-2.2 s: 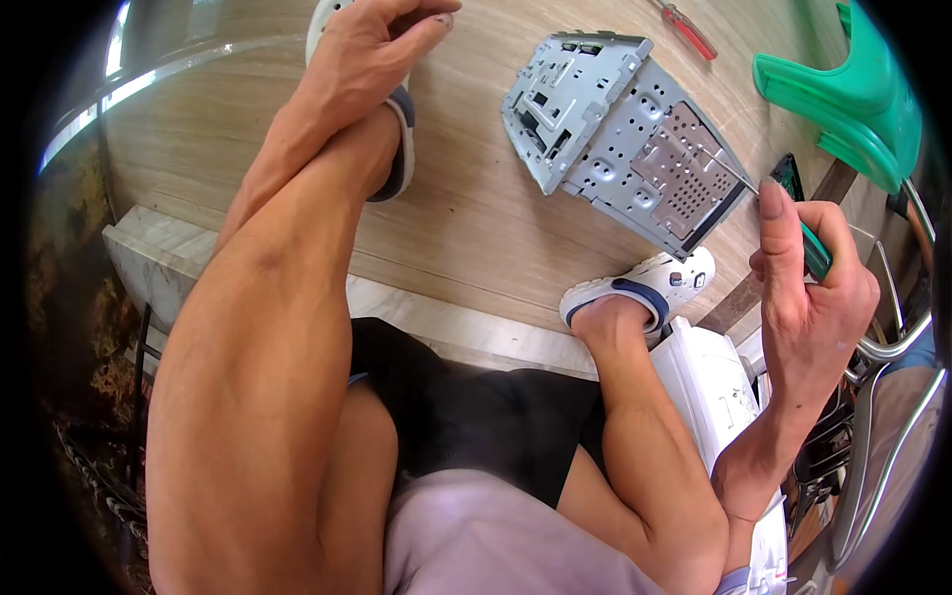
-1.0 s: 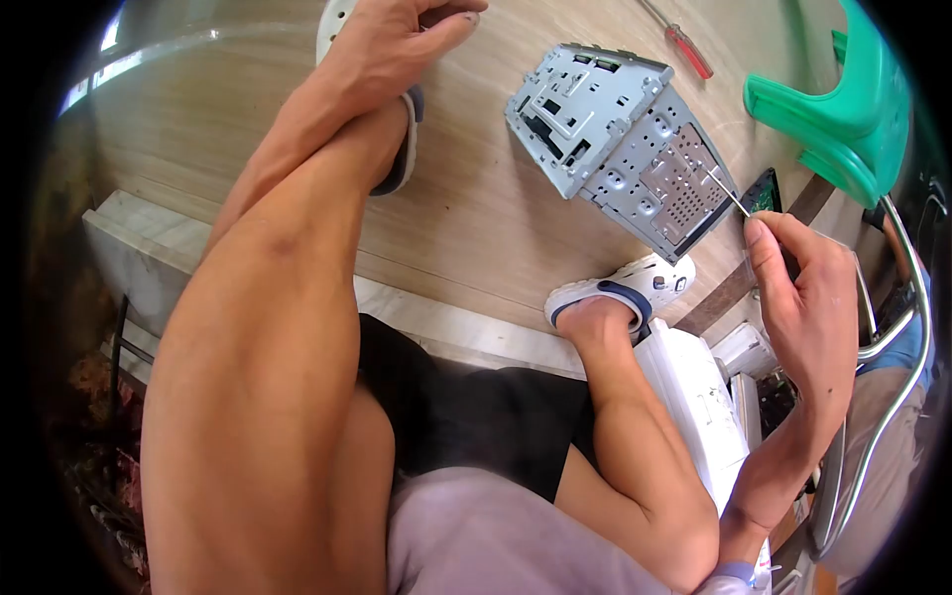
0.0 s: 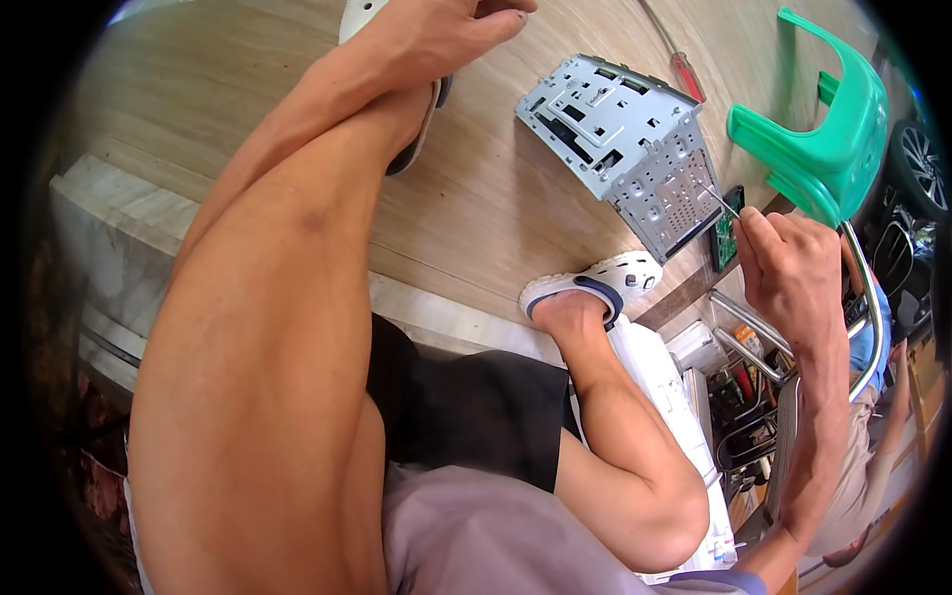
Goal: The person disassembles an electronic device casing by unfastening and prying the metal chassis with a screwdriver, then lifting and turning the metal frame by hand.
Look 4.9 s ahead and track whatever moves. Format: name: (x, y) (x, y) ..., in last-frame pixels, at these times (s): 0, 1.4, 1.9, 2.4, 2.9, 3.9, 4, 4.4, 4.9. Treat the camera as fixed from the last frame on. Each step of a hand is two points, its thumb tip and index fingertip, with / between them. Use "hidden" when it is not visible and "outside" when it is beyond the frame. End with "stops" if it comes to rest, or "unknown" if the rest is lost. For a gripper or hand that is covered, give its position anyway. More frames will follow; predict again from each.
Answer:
green-handled screwdriver: (738, 217) (750, 246) (748, 235) (743, 231) (750, 238) stops
left hand: (517, 16)/(519, 9) (529, 20)/(527, 7) (530, 15)/(525, 8) (527, 14)/(521, 8) (529, 14)/(523, 7) stops
right hand: (749, 231)/(756, 232) (747, 238)/(761, 223) (751, 227)/(766, 209) (752, 228)/(762, 208) (750, 230)/(761, 209) (742, 234)/(764, 208) (745, 233)/(764, 208) (744, 236)/(763, 204) (751, 227)/(770, 200)

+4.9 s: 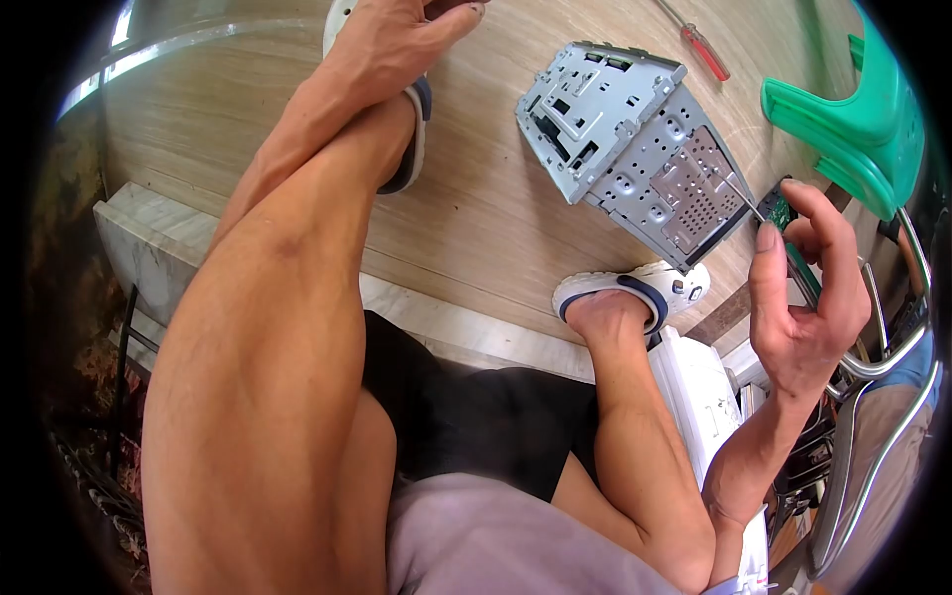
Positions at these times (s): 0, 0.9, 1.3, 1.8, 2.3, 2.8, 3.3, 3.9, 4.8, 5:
green-handled screwdriver: (773, 232) (771, 226) (772, 236) (777, 245) (731, 240) (733, 237) (733, 236) (733, 234) (722, 229) (718, 231)
right hand: (775, 217)/(796, 176) (772, 232)/(790, 185) (769, 232)/(792, 188) (775, 248)/(791, 236) (728, 242)/(745, 229) (735, 238)/(750, 228) (732, 238)/(747, 229) (730, 232)/(747, 222) (724, 242)/(736, 221) (723, 251)/(731, 225)

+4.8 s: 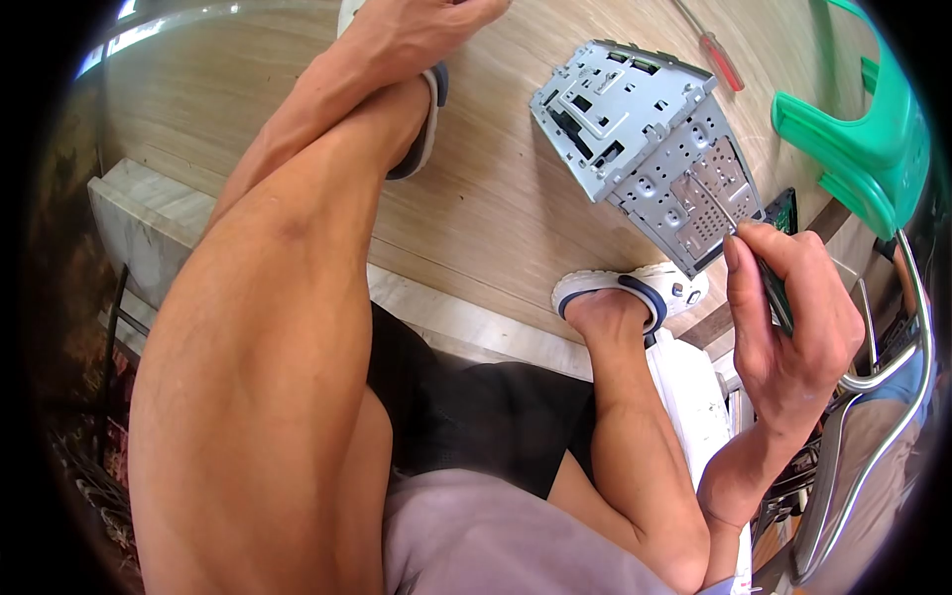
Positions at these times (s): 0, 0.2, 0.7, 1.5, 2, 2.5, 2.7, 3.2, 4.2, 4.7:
right hand: (743, 251)/(757, 232) (741, 260)/(752, 235) (743, 241)/(747, 222) (744, 219)/(757, 166) (752, 233)/(769, 203) (751, 236)/(763, 211) (748, 233)/(763, 201) (744, 253)/(763, 226) (743, 243)/(772, 210) (743, 250)/(771, 212)

